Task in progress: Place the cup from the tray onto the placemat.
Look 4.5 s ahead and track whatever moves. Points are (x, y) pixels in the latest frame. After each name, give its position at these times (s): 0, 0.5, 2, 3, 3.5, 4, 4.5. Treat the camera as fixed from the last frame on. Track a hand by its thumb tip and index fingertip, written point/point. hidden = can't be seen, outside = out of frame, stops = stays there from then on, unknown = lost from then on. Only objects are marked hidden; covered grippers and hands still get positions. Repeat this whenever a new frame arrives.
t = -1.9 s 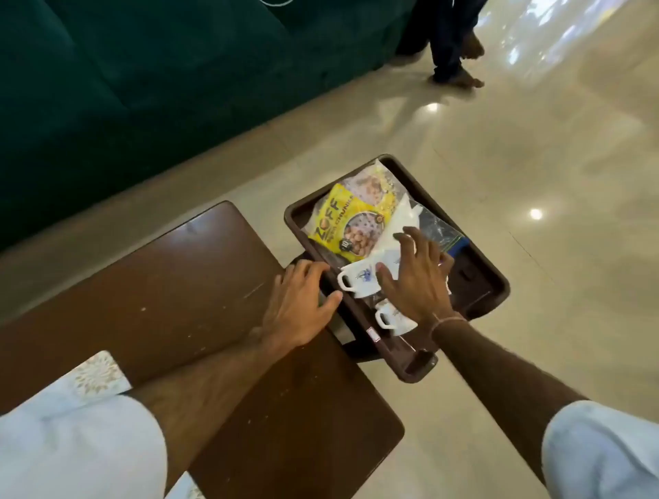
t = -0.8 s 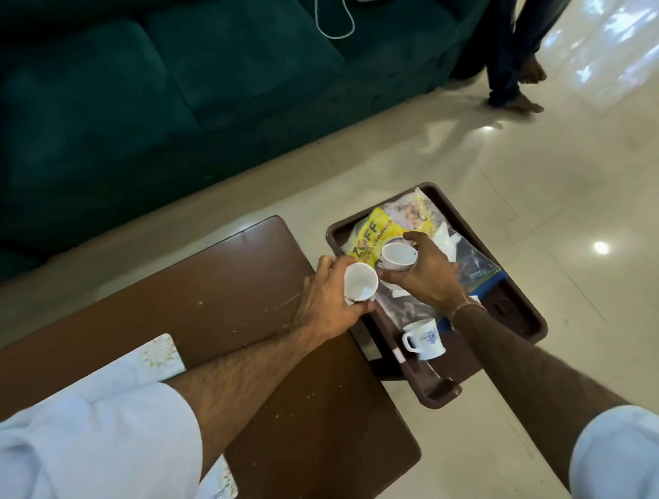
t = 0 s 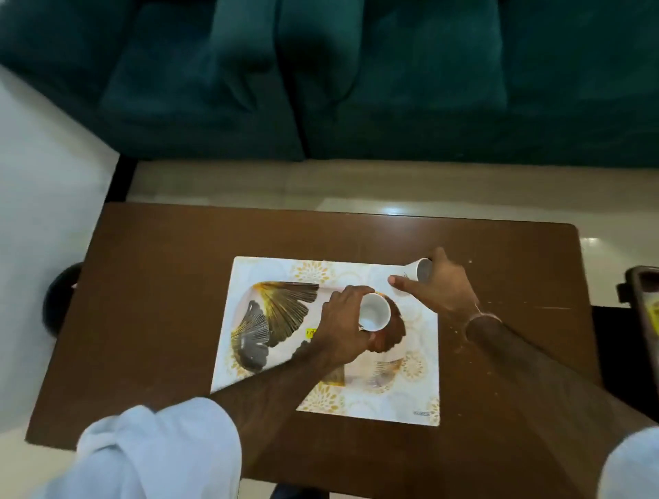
white cup with blue print: (373, 312) (311, 347) (303, 347) stops
white cup with blue print: (416, 272) (317, 311) (298, 310) hidden hidden hidden hidden
left hand: (377, 332)/(371, 293) (308, 367)/(307, 324) (283, 300)/(276, 298) outside outside outside outside
right hand: (390, 277)/(423, 260) (301, 282)/(332, 296) (308, 272)/(332, 283) outside outside outside outside

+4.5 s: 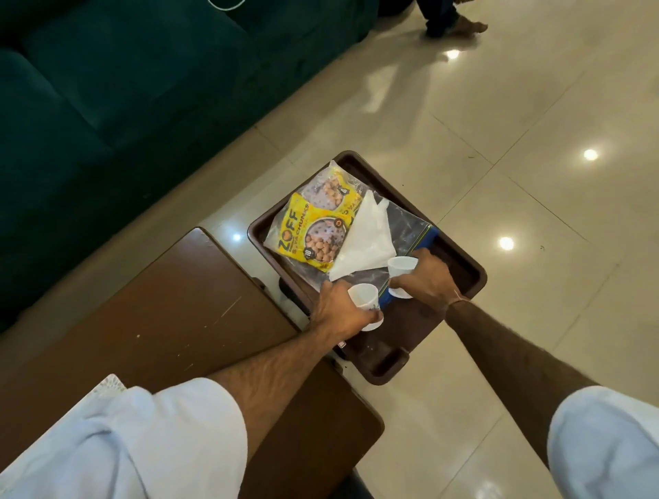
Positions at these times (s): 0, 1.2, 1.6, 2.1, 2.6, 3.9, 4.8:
white cup with blue print: (364, 302) outside outside outside outside outside outside
white cup with blue print: (402, 275) (76, 481) outside outside outside outside outside
left hand: (383, 312)/(351, 287) outside/(76, 463) outside/(66, 490) outside/(6, 498) outside outside outside/(49, 475)
right hand: (388, 283)/(410, 259) outside/(100, 430) outside outside outside outside outside/(66, 463)

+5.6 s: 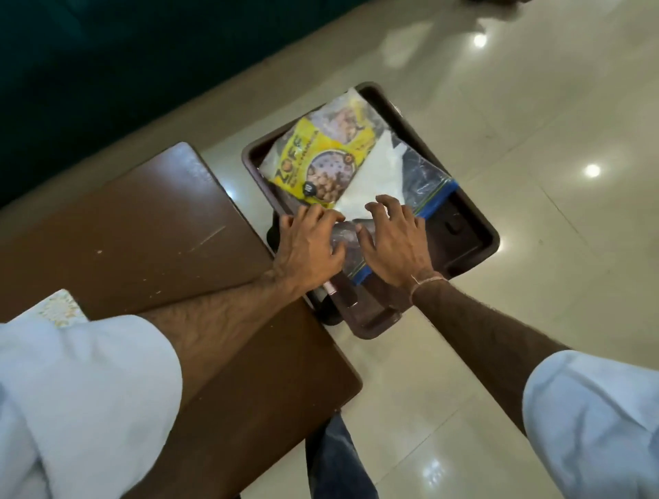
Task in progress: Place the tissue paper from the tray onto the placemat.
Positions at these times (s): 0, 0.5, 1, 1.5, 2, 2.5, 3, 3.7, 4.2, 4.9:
folded white tissue paper: (376, 180) (376, 180) (375, 179) (402, 221) (420, 264) (380, 224) (378, 222) (410, 216) (148, 241) (41, 440)
clear zip bag with blue seal: (358, 180) (358, 180) (348, 172) (350, 171) (355, 167) (351, 165) (347, 163) (357, 185) stops
left hand: (342, 243)/(338, 219) (384, 248)/(378, 244) (360, 208)/(358, 216) (379, 234)/(359, 228) (351, 225)/(350, 217) (351, 223)/(347, 213) (344, 215)/(342, 206) (387, 224)/(375, 216) (112, 272)/(114, 272) (17, 485)/(28, 491)
right hand: (358, 227)/(369, 208) (429, 229)/(429, 221) (390, 197)/(404, 196) (413, 219)/(420, 210) (434, 263)/(447, 255) (395, 217)/(421, 215) (385, 219)/(414, 219) (399, 230)/(409, 201) (150, 198)/(158, 196) (47, 398)/(56, 397)

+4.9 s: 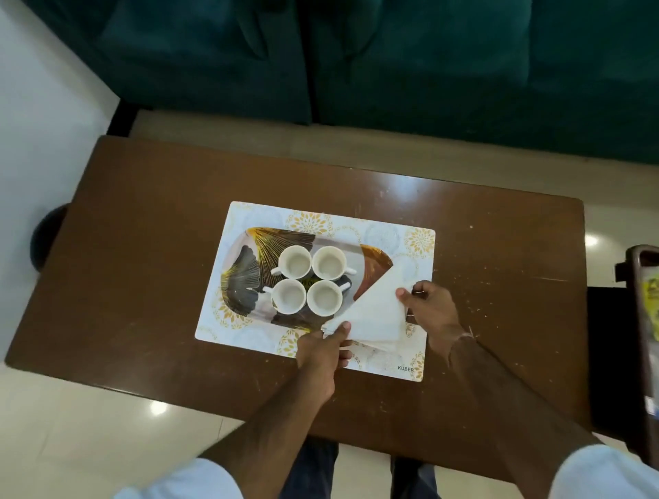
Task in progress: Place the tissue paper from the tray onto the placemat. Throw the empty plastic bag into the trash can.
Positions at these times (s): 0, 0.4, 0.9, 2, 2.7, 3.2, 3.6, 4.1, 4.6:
folded white tissue paper: (375, 311) (357, 316) (376, 300) hidden hidden (485, 325) (485, 325) (485, 325) hidden
clear zip bag with blue seal: outside outside outside outside outside (658, 325) (646, 358) (642, 321) (619, 298)
left hand: (348, 324)/(342, 331) (328, 321)/(322, 348) (379, 305)/(373, 309) outside outside outside outside outside/(630, 285) (645, 288)/(648, 292)
right hand: (397, 291)/(403, 296) (384, 294)/(398, 294) (392, 286)/(412, 271) outside outside outside outside outside outside

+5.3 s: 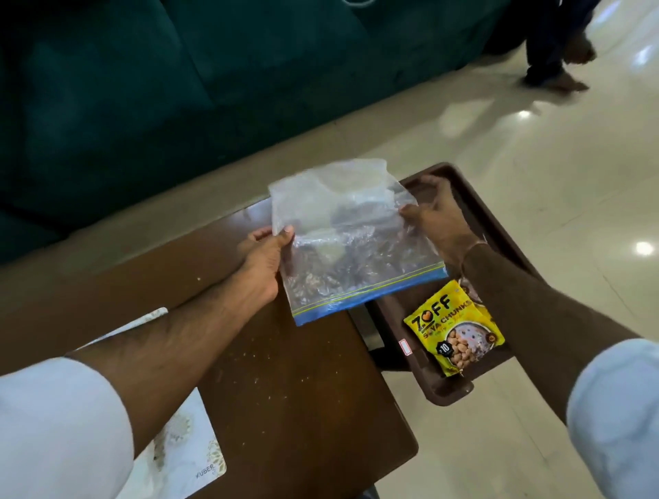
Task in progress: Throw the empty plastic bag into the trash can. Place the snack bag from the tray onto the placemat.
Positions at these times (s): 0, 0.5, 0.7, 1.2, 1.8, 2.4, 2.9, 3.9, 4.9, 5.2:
clear zip bag with blue seal: (350, 239) outside hidden hidden hidden hidden outside outside hidden hidden
left hand: (292, 230)/(276, 228) outside unknown
right hand: (401, 213)/(415, 186) outside unknown

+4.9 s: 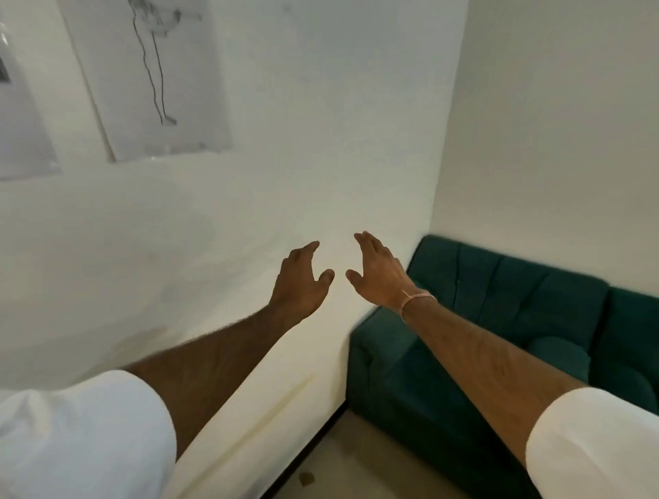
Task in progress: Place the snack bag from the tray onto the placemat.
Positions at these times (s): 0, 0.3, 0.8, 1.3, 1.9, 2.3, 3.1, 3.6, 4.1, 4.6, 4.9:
left hand: (329, 270)/(314, 242) (443, 194)/(412, 141) outside outside unknown
right hand: (349, 271)/(360, 233) (485, 192)/(507, 127) outside unknown

